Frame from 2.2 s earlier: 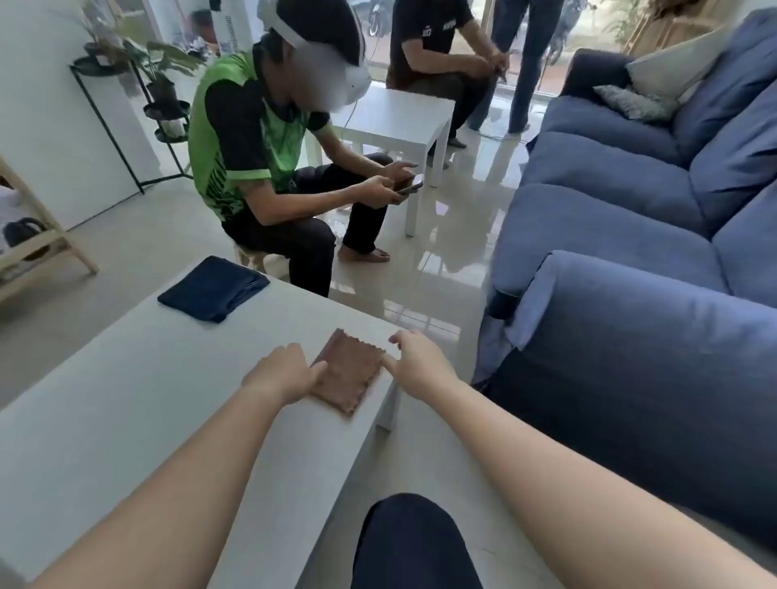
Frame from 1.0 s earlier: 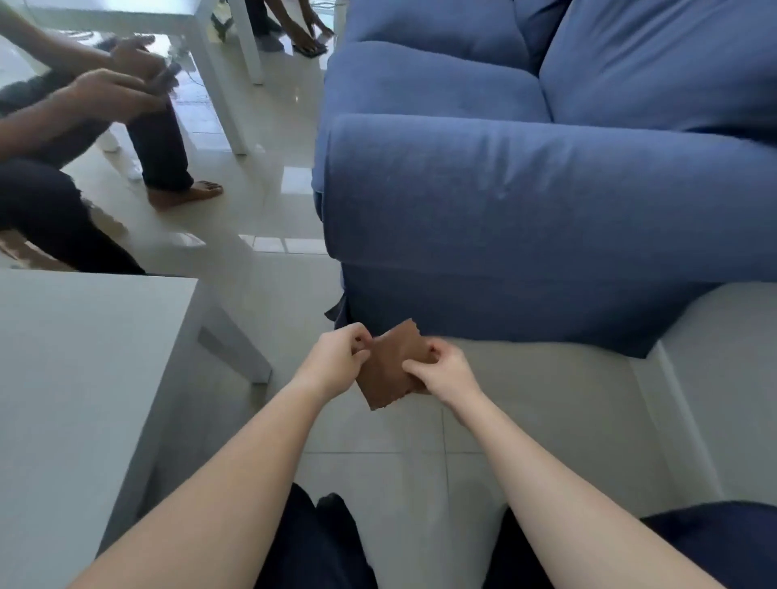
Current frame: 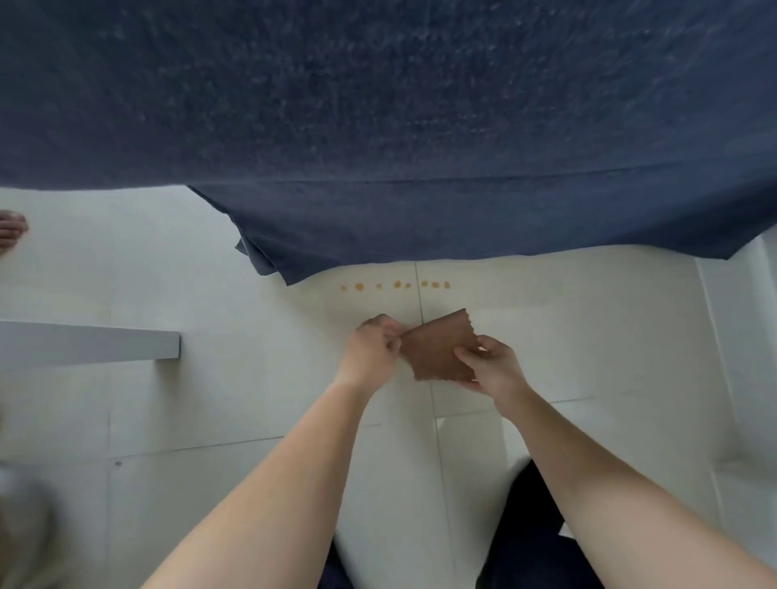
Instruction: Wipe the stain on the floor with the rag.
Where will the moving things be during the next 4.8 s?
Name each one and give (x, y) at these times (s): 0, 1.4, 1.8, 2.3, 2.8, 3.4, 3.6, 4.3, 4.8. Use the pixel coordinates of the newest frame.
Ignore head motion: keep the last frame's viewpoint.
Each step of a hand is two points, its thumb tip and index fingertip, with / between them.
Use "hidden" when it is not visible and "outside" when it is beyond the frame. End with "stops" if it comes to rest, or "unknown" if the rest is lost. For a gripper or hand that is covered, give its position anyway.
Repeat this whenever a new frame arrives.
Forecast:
brown rag: (439, 347) (483, 299) (475, 297) (480, 312) (486, 301) (447, 303) (468, 293) (442, 301) (452, 294)
left hand: (393, 339)/(397, 330) (379, 384)/(359, 323) (375, 387)/(343, 324) stops
right hand: (456, 352)/(459, 350) (444, 307)/(460, 280) (442, 309)/(454, 280) (455, 328)/(461, 297) (448, 307)/(463, 281) (417, 325)/(422, 293) (430, 302)/(445, 276) (414, 328)/(415, 298) (424, 314)/(426, 286)

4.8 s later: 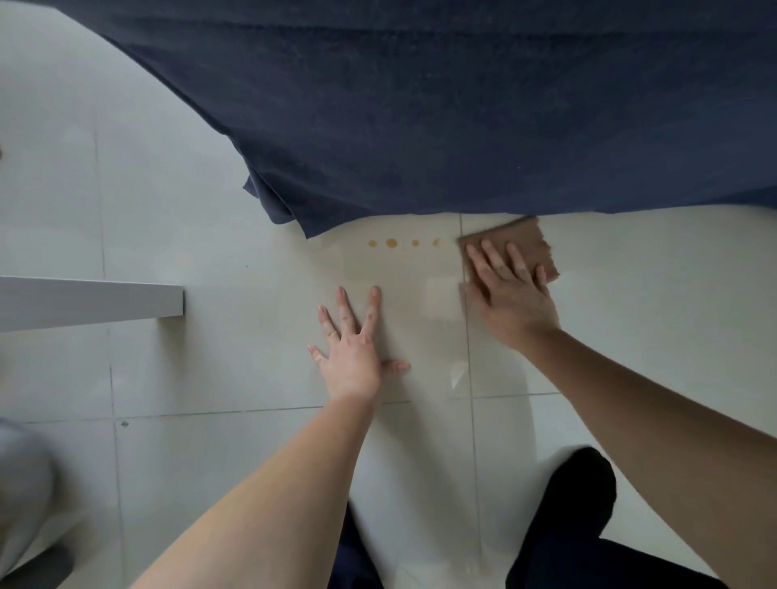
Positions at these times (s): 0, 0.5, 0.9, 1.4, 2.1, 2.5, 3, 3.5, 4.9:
brown rag: (507, 257) (496, 261) (489, 265) (480, 254) (447, 268) (447, 265) (461, 261) (438, 277) (526, 287)
left hand: (405, 362)/(371, 287) (405, 361)/(370, 287) (406, 361)/(371, 287) (404, 362)/(370, 287) (394, 366)/(349, 289) stops
right hand: (470, 281)/(474, 246) (454, 277)/(466, 240) (453, 281)/(465, 242) (438, 264)/(451, 229) (414, 293)/(416, 254) (415, 296)/(416, 255) (425, 283)/(428, 246) (405, 313)/(399, 272) (490, 296)/(497, 264)

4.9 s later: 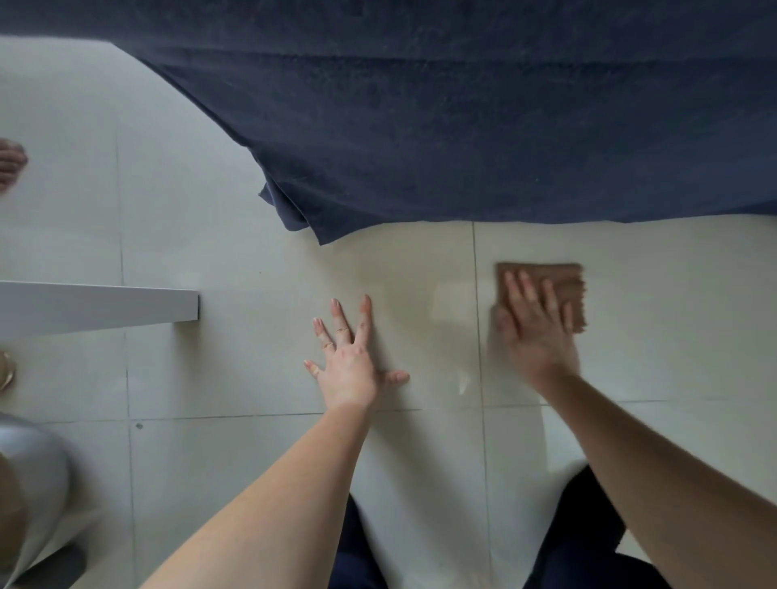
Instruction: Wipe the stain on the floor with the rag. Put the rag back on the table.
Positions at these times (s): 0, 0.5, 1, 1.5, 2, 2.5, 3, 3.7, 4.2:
brown rag: (540, 296) (433, 270) (430, 308) (427, 322) (429, 328) hidden hidden hidden outside
left hand: (405, 374)/(361, 296) (407, 374)/(363, 297) (385, 298)/(377, 283) (386, 314)/(390, 316) (356, 328)/(365, 341) unknown
right hand: (503, 305)/(511, 272) (396, 298)/(394, 263) (445, 273)/(439, 259) (451, 300)/(453, 298) (476, 315)/(470, 314) unknown

